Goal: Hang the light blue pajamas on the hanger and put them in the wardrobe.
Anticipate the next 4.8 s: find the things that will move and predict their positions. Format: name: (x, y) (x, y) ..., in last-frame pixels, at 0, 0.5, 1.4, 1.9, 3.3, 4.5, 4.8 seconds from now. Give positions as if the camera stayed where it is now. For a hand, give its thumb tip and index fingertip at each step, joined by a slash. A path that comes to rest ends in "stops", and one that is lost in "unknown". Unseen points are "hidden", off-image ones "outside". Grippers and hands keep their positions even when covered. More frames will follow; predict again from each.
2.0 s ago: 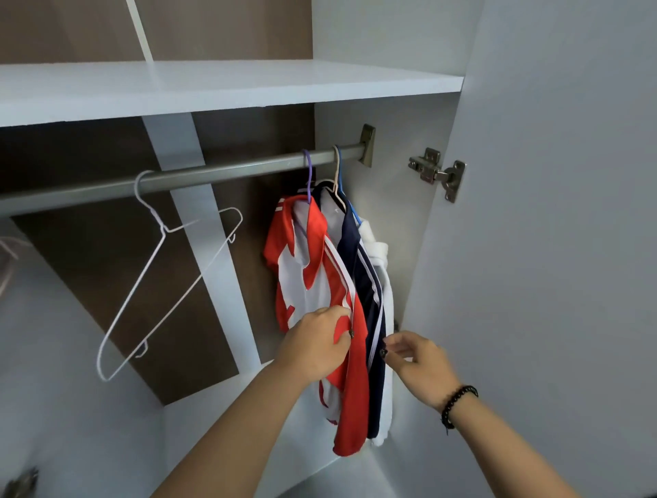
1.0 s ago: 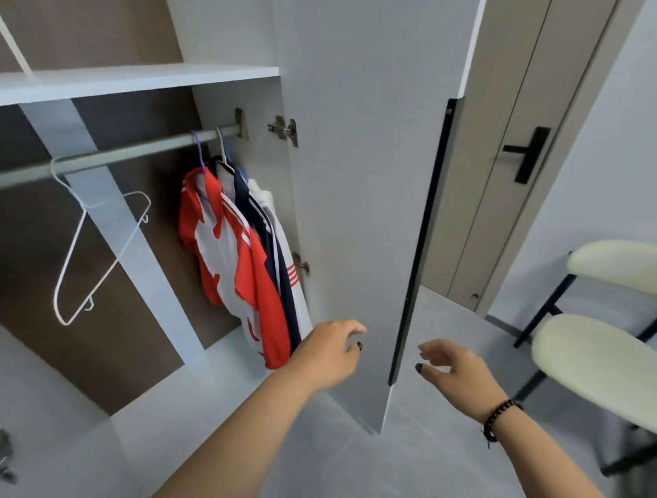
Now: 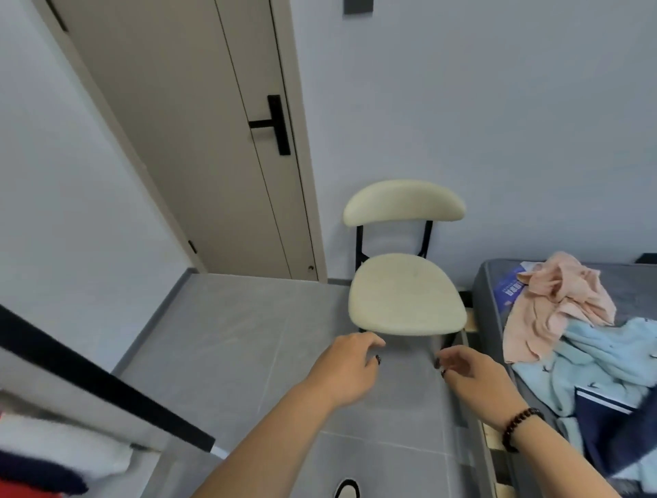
light blue fleece pajama top: (595, 368) (595, 368) (595, 368) (625, 374) (600, 296) (446, 207) (404, 216)
left hand: (374, 353)/(384, 338) (418, 299)/(429, 297) (548, 315)/(554, 315) (542, 333)/(544, 331) (582, 268)/(587, 260) (410, 137)/(413, 141) (406, 187)/(385, 170)
right hand: (446, 374)/(435, 359) (477, 319)/(471, 307) (606, 327)/(605, 326) (573, 347)/(589, 337) (588, 237)/(583, 227) (440, 181)/(445, 192) (390, 168)/(397, 184)

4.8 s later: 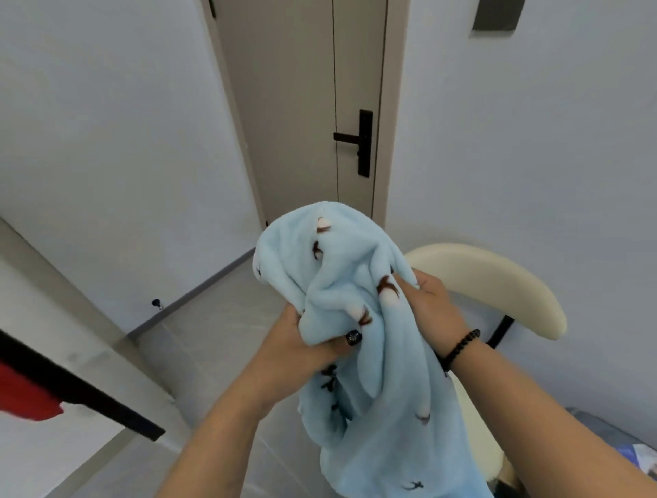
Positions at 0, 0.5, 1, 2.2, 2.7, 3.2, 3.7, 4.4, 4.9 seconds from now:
light blue fleece pajama top: (370, 354) (113, 388) outside outside outside outside outside outside outside
left hand: (361, 332)/(350, 287) (112, 307)/(120, 300) outside outside outside outside outside outside outside
right hand: (383, 276)/(388, 300) (191, 316)/(181, 302) (26, 375)/(5, 329) outside outside outside outside outside outside

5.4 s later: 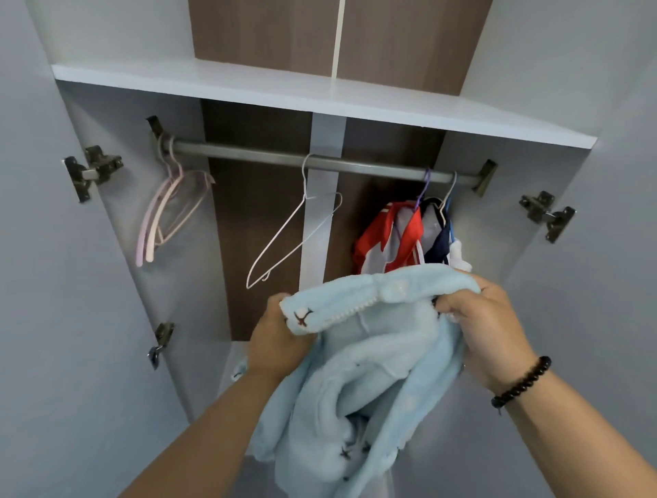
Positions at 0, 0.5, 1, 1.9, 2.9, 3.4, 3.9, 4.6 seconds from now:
light blue fleece pajama top: (354, 375) (355, 409) (306, 418) (224, 402) (198, 256) (216, 251) (227, 278) (179, 411)
white wire hanger: (298, 226) (298, 226) (298, 226) (298, 226) (302, 219) (315, 215) (332, 245) (323, 358)
left hand: (317, 326)/(292, 298) (330, 319)/(331, 322) (295, 388)/(291, 340) (183, 327)/(172, 235) (186, 219)/(187, 211) (197, 222)/(196, 213) (213, 240)/(206, 235) (171, 320)/(162, 320)
right hand: (435, 312)/(412, 293) (365, 400)/(411, 300) (326, 345)/(320, 320) (286, 324)/(288, 328) (285, 202)/(292, 211) (300, 199)/(295, 192) (325, 236)/(313, 227) (323, 332)/(316, 347)

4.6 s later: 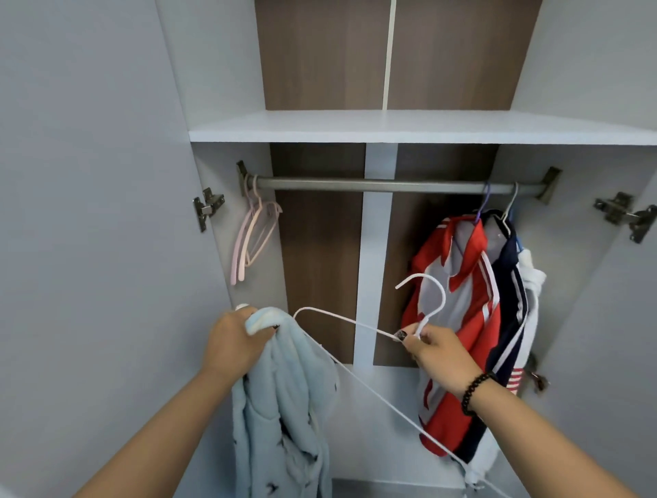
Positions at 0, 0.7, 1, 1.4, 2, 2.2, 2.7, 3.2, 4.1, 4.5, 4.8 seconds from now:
light blue fleece pajama top: (282, 406) (308, 493) outside outside outside outside (327, 416) (262, 423) (374, 366) (390, 330) (401, 313)
white wire hanger: (400, 365) (489, 480) outside outside (551, 450) (495, 353) (432, 276) (303, 307) (386, 320) (400, 281) (416, 272)
left hand: (270, 326)/(264, 326) (286, 365)/(273, 376) (378, 396)/(368, 401) (454, 437)/(443, 435) (453, 398)/(422, 396) (412, 329)/(382, 337) (338, 263)/(333, 265) (234, 290)/(227, 292) (344, 313)/(330, 314) (368, 289)/(356, 289) (385, 274)/(374, 270)
right hand: (403, 336)/(400, 349) (451, 418)/(436, 438) (465, 464)/(452, 481) outside (524, 425)/(526, 389) (517, 438)/(533, 416) (350, 420)/(364, 376) (382, 358)/(374, 365) (452, 276)/(443, 284) (406, 286)/(413, 273) (440, 291)/(437, 277)

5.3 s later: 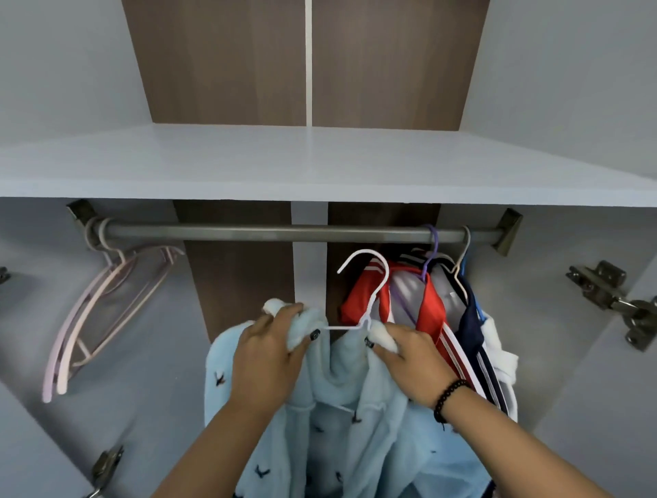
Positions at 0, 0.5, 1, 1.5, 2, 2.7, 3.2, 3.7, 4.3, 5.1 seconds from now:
light blue fleece pajama top: (334, 421) (369, 381) (361, 373) (348, 356) (353, 365) (349, 359) (356, 362) (345, 368) stops
white wire hanger: (359, 344) (375, 286) (363, 290) (356, 286) stops
left hand: (308, 339)/(302, 311) (321, 298)/(318, 307) (322, 306)/(317, 313) (337, 336)/(335, 339) (339, 338)/(338, 338) (345, 316)/(336, 333) (324, 332)/(325, 332) (316, 343)/(316, 347) (317, 340)/(327, 339) (335, 334)/(340, 334)
right hand: (374, 343)/(377, 351) (386, 283)/(393, 294) (379, 297)/(387, 305) (380, 321)/(402, 310) (381, 321)/(390, 318) (352, 345)/(344, 341) (355, 353)/(349, 360) (342, 349)/(343, 362) (343, 339)/(342, 349) (349, 330)/(354, 340)

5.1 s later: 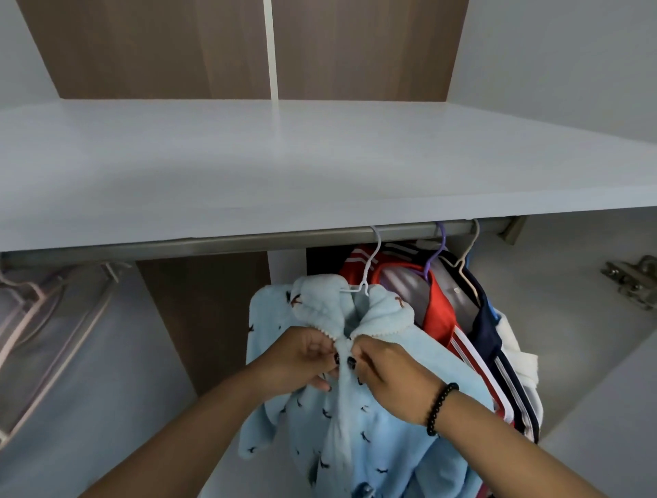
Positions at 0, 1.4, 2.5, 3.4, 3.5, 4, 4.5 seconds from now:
light blue fleece pajama top: (359, 406) (359, 400) (374, 383) (370, 384) (358, 373) (338, 386) (347, 376)
white wire hanger: (361, 306) (361, 306) (363, 298) (364, 302) (355, 300) (342, 310) (353, 309)
left hand: (337, 359)/(344, 360) (344, 348)/(344, 346) (348, 283)/(355, 273) (332, 287)/(333, 291) (305, 270)/(310, 271) (346, 345)/(323, 336) (365, 413)/(356, 377)
right hand: (355, 356)/(365, 369) (363, 349)/(367, 368) (385, 299)/(391, 299) (377, 292)/(383, 302) (384, 285)/(376, 286) (372, 304)/(351, 321) (353, 350)/(362, 350)

